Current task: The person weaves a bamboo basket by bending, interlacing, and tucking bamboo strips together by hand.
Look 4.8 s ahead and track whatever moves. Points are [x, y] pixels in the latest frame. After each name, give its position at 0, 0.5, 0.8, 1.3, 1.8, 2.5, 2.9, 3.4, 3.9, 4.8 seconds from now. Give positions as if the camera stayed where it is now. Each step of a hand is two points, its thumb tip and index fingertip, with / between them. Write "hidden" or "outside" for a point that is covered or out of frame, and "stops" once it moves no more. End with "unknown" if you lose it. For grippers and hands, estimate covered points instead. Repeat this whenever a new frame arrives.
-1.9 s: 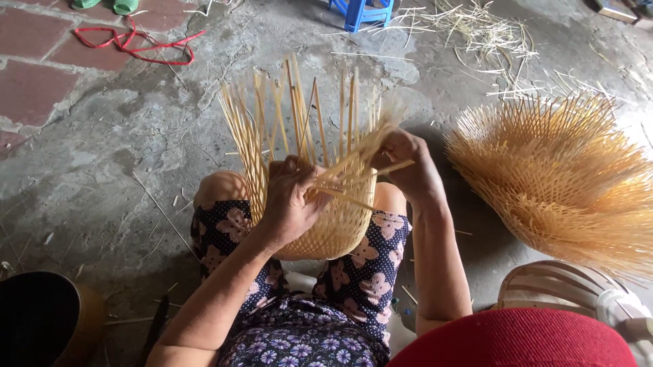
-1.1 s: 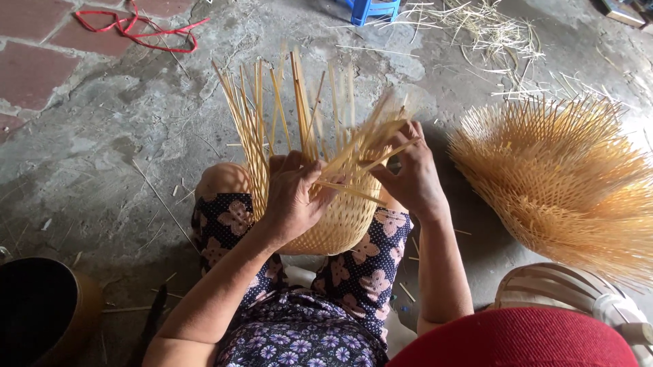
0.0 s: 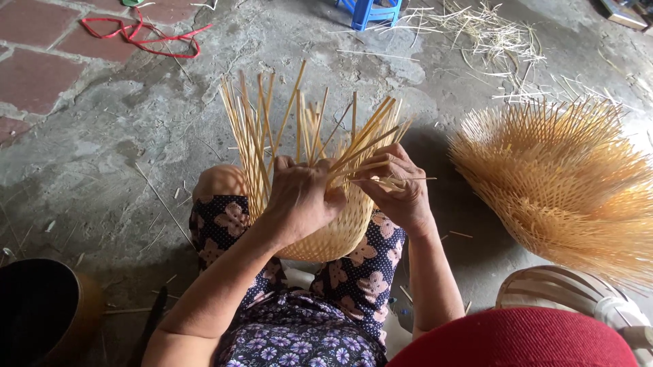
left hand: [338, 193]/[333, 161] [344, 187]/[337, 166] [342, 180]/[332, 167] [340, 197]/[337, 171] [333, 198]/[341, 187] [345, 193]/[339, 175] [336, 201]/[330, 183] [336, 192]/[333, 189] [332, 196]/[328, 176] [328, 193]/[319, 169]
right hand: [354, 181]/[360, 174] [357, 176]/[369, 172] [353, 171]/[364, 165] [365, 163]/[367, 157] [364, 164]/[372, 159] [353, 185]/[359, 172] [353, 163]/[368, 156] [339, 180]/[345, 160] [344, 159]/[359, 150] [341, 177]/[345, 155]

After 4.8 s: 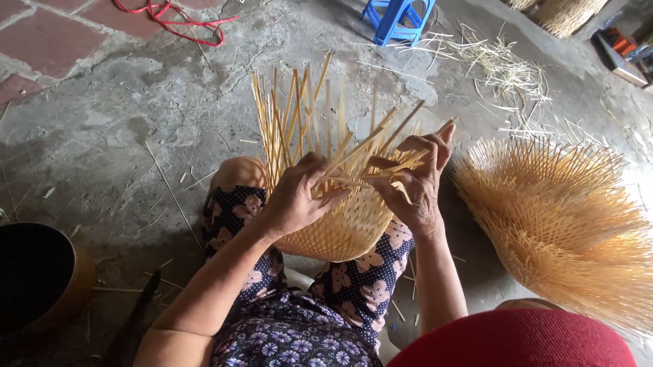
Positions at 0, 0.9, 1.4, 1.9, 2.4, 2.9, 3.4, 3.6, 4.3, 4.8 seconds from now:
left hand: [348, 198]/[344, 173] [347, 194]/[336, 181] [344, 196]/[345, 185] [356, 199]/[356, 202] [352, 192]/[341, 175] [351, 198]/[348, 200] [346, 192]/[347, 197] [349, 191]/[341, 180] [344, 192]/[340, 197] [345, 198]/[338, 194]
right hand: [365, 184]/[372, 164] [355, 189]/[364, 178] [370, 159]/[378, 149] [355, 177]/[363, 162] [362, 179]/[371, 172] [369, 171]/[372, 147] [355, 180]/[360, 163] [357, 188]/[362, 177] [354, 186]/[362, 168] [351, 168]/[365, 156]

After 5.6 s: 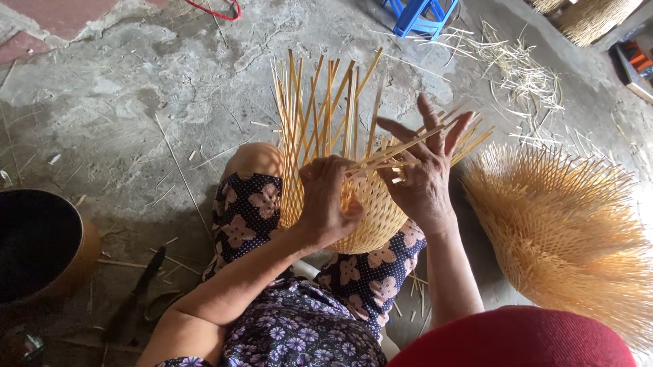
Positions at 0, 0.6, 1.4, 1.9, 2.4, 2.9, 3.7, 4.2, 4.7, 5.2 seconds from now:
left hand: [355, 198]/[355, 173] [354, 190]/[352, 196] [370, 202]/[370, 188] [355, 196]/[362, 173] [356, 197]/[361, 175] [370, 207]/[377, 204] [367, 195]/[356, 187] [365, 199]/[355, 203] [363, 196]/[352, 185] [328, 168]/[324, 146]
right hand: [364, 158]/[373, 140] [358, 179]/[365, 163] [402, 157]/[413, 126] [397, 157]/[405, 138] [394, 153]/[397, 152] [382, 170]/[389, 163] [380, 182]/[388, 178] [370, 177]/[378, 162] [370, 183]/[375, 171] [395, 165]/[396, 156]

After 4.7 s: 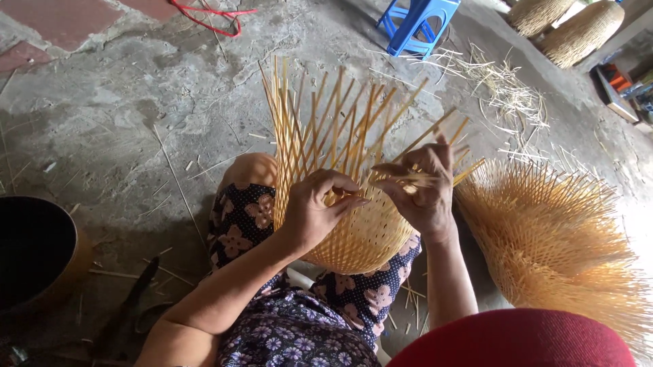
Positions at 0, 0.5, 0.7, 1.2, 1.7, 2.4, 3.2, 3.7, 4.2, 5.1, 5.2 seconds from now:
left hand: [361, 201]/[350, 190] [328, 174]/[324, 152] [333, 175]/[331, 162] [345, 183]/[347, 153] [346, 194]/[340, 180] [343, 197]/[339, 173] [359, 202]/[359, 197] [362, 198]/[354, 195] [363, 195]/[364, 187] [365, 205]/[369, 205] [363, 197]/[363, 199]
right hand: [369, 188]/[374, 177] [393, 171]/[394, 162] [406, 174]/[407, 167] [390, 168]/[400, 145] [387, 170]/[391, 167] [380, 172]/[383, 171] [374, 176]/[382, 158] [372, 189]/[378, 180] [392, 159]/[401, 145] [366, 187]/[376, 175] [370, 193]/[379, 183]

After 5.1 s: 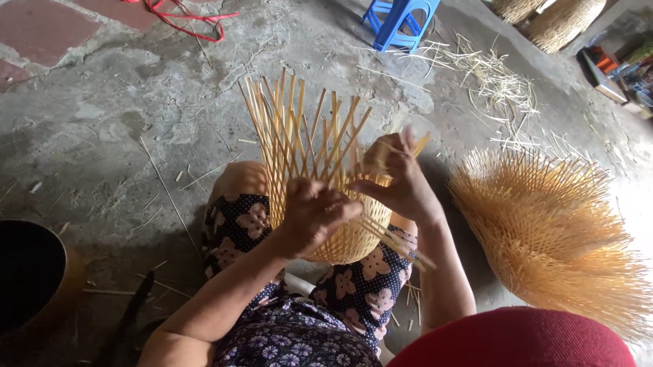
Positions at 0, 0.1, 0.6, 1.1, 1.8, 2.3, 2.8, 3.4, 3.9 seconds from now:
left hand: [354, 204]/[358, 204] [352, 196]/[351, 198] [351, 204]/[341, 200] [349, 199]/[339, 195] [344, 202]/[336, 207] [345, 198]/[331, 187] [336, 174]/[336, 150] [340, 187]/[342, 185] [338, 181]/[330, 182]
right hand: [355, 185]/[364, 173] [359, 191]/[366, 181] [357, 175]/[369, 161] [353, 194]/[359, 183] [342, 185]/[347, 168] [344, 190]/[350, 183] [347, 176]/[357, 164] [348, 170]/[350, 147] [358, 160]/[352, 151]

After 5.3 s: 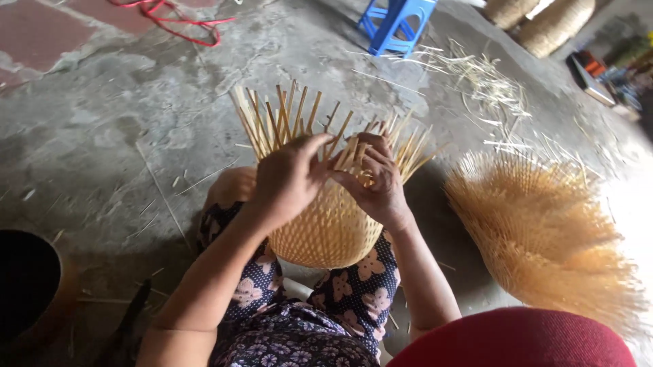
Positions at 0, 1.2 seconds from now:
left hand: [321, 163]/[324, 134] [333, 175]/[338, 160]
right hand: [331, 177]/[338, 161] [339, 179]/[347, 173]

